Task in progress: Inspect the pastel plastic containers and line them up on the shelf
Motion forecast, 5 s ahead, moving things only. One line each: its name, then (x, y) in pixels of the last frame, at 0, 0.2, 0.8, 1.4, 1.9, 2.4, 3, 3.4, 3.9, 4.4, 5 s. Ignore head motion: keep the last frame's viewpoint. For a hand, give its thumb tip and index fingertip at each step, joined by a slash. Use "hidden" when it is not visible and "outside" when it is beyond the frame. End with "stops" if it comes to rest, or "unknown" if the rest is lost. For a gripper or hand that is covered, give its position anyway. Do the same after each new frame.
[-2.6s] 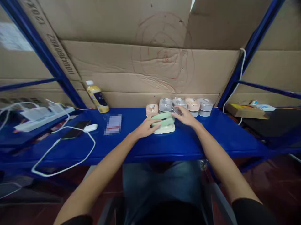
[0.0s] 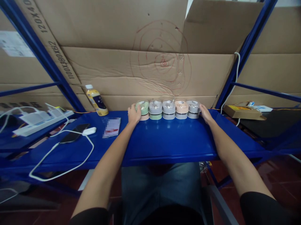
green plastic container: (142, 107) (136, 108) (131, 108) stops
peach plastic container: (144, 117) (137, 117) (132, 117) stops
grey plastic container: (156, 107) (148, 108) (143, 108) stops
green plastic container: (156, 116) (147, 117) (141, 117) stops
grey plastic container: (169, 107) (161, 107) (157, 107) stops
grey plastic container: (169, 116) (162, 116) (157, 116) stops
peach plastic container: (182, 107) (175, 107) (170, 107) stops
grey plastic container: (182, 116) (174, 116) (169, 116) stops
grey plastic container: (193, 107) (187, 107) (183, 106) (165, 118) (160, 128) (161, 127) (156, 121) (161, 127) (161, 129) (160, 130) (176, 131)
grey plastic container: (193, 115) (186, 115) (180, 113) stops
left hand: (139, 106)/(137, 104) (130, 106)/(129, 105) (126, 107)/(121, 106) (158, 126)/(155, 110) (164, 140)/(161, 120) (161, 135)/(162, 128) (155, 126)/(155, 123) (164, 136)/(159, 116) (164, 139)/(159, 118) (164, 138)/(160, 119) (163, 136)/(160, 121)

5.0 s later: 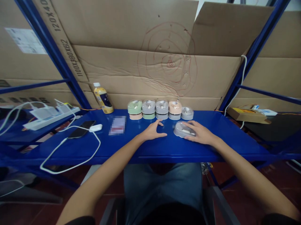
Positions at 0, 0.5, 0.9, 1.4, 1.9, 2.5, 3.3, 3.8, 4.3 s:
grey plastic container: (184, 130) (203, 114) (199, 113) stops
grey plastic container: (187, 113) (187, 113) (187, 113) (192, 125) (168, 130) (168, 125) stops
left hand: (167, 135)/(164, 121) (167, 132)/(164, 122) (166, 133)/(165, 122) (166, 133)/(165, 123) (167, 142)/(167, 120) (165, 130)/(166, 125) (169, 138)/(166, 118) stops
right hand: (186, 138)/(182, 123) (204, 111)/(209, 111) (191, 113)/(196, 105) (185, 121)/(193, 116) (170, 138)/(165, 121) (179, 119)/(179, 110) (171, 136)/(166, 119) (170, 137)/(163, 122) (169, 135)/(164, 120)

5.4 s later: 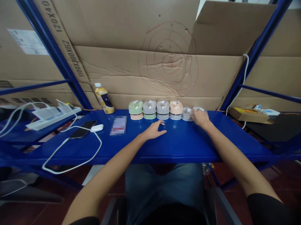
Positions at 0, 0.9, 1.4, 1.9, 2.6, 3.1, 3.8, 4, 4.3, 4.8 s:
peach plastic container: (176, 108) (179, 101) (168, 128) (169, 129) (167, 123) (169, 127) (169, 127) (176, 114) (201, 100) (199, 107)
left hand: (166, 132)/(166, 123) (166, 128)/(164, 118) (166, 138)/(165, 120) (167, 136)/(169, 125) (165, 128)/(165, 122) (169, 137)/(164, 115) (167, 136)/(162, 116) (165, 127)/(158, 111) (163, 124)/(159, 113) (163, 126)/(161, 115)
right hand: (190, 116)/(193, 113) (181, 107)/(185, 101) (173, 138)/(167, 121) (175, 120)/(176, 110) (180, 115)/(180, 107) (168, 134)/(164, 119) (172, 136)/(167, 119) (177, 124)/(176, 109) (197, 105)/(207, 98) (195, 105)/(203, 101)

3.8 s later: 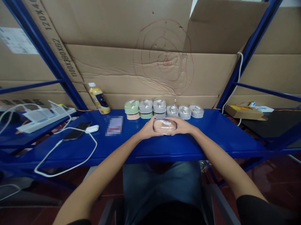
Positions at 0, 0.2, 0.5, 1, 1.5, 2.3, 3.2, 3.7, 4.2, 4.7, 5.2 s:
peach plastic container: (165, 126) (172, 113) (197, 98) (195, 105) stops
grey plastic container: (172, 111) (172, 111) (172, 111) (172, 111) (171, 115) (164, 126) (163, 123) (165, 126) (165, 127) (173, 119) (173, 116)
left hand: (164, 135)/(159, 115) (161, 126)/(155, 111) (160, 124)/(156, 112) (160, 125)/(158, 114) (160, 126)/(158, 116) (164, 138)/(162, 116) (162, 128)/(162, 120) (165, 137)/(160, 115) (165, 137)/(164, 119) (162, 129)/(162, 126) (162, 129)/(162, 127)
right hand: (168, 135)/(164, 118) (173, 123)/(172, 108) (193, 103)/(203, 97) (191, 104)/(200, 99) (168, 121)/(171, 114) (164, 134)/(162, 119) (175, 117)/(175, 109) (164, 134)/(161, 119) (166, 136)/(163, 119) (175, 126)/(178, 117) (159, 108)/(167, 104)

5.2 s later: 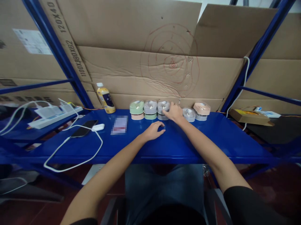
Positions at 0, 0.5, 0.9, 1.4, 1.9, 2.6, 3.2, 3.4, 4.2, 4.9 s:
grey plastic container: (163, 107) (165, 103) (170, 127) (169, 127) (162, 113) (169, 127) (169, 127) (178, 112) (189, 108) (190, 109)
left hand: (165, 130)/(165, 128) (165, 128)/(164, 124) (166, 134)/(163, 116) (167, 137)/(166, 119) (159, 119)/(160, 118) (168, 137)/(164, 116) (166, 134)/(162, 116) (163, 124)/(158, 112) (163, 127)/(160, 117) (162, 123)/(158, 114)
right hand: (163, 109)/(171, 106) (162, 108)/(170, 102) (177, 134)/(170, 119) (170, 132)/(168, 118) (179, 115)/(181, 109) (169, 136)/(165, 120) (172, 135)/(168, 120) (178, 118)/(180, 105) (181, 109)/(189, 105) (161, 126)/(166, 119)

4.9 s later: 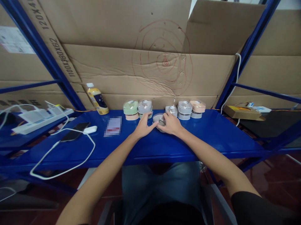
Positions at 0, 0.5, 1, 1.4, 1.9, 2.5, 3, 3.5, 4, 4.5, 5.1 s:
grey plastic container: (145, 106) (145, 106) (145, 106) (145, 106) (145, 106) (145, 106) (145, 106) (143, 106) (157, 98) (165, 121) (164, 127)
grey plastic container: (159, 120) (162, 127) (160, 118) (163, 128) (163, 128) (162, 122) (156, 113) stops
left hand: (158, 122)/(153, 113) (161, 138)/(159, 116) (158, 124)/(158, 121) (162, 134)/(162, 121) (163, 139)/(159, 116) (154, 124)/(154, 118) (149, 119)/(150, 119) (136, 116)/(137, 112) (155, 122)/(156, 120) (158, 126)/(155, 114) (163, 137)/(161, 118)
right hand: (157, 125)/(161, 118) (166, 129)/(163, 114) (176, 112)/(177, 108) (171, 124)/(169, 112) (163, 137)/(158, 122) (167, 130)/(166, 117) (153, 114)/(157, 114) (137, 113)/(145, 102) (155, 104)/(160, 94) (172, 129)/(164, 115) (164, 130)/(162, 116)

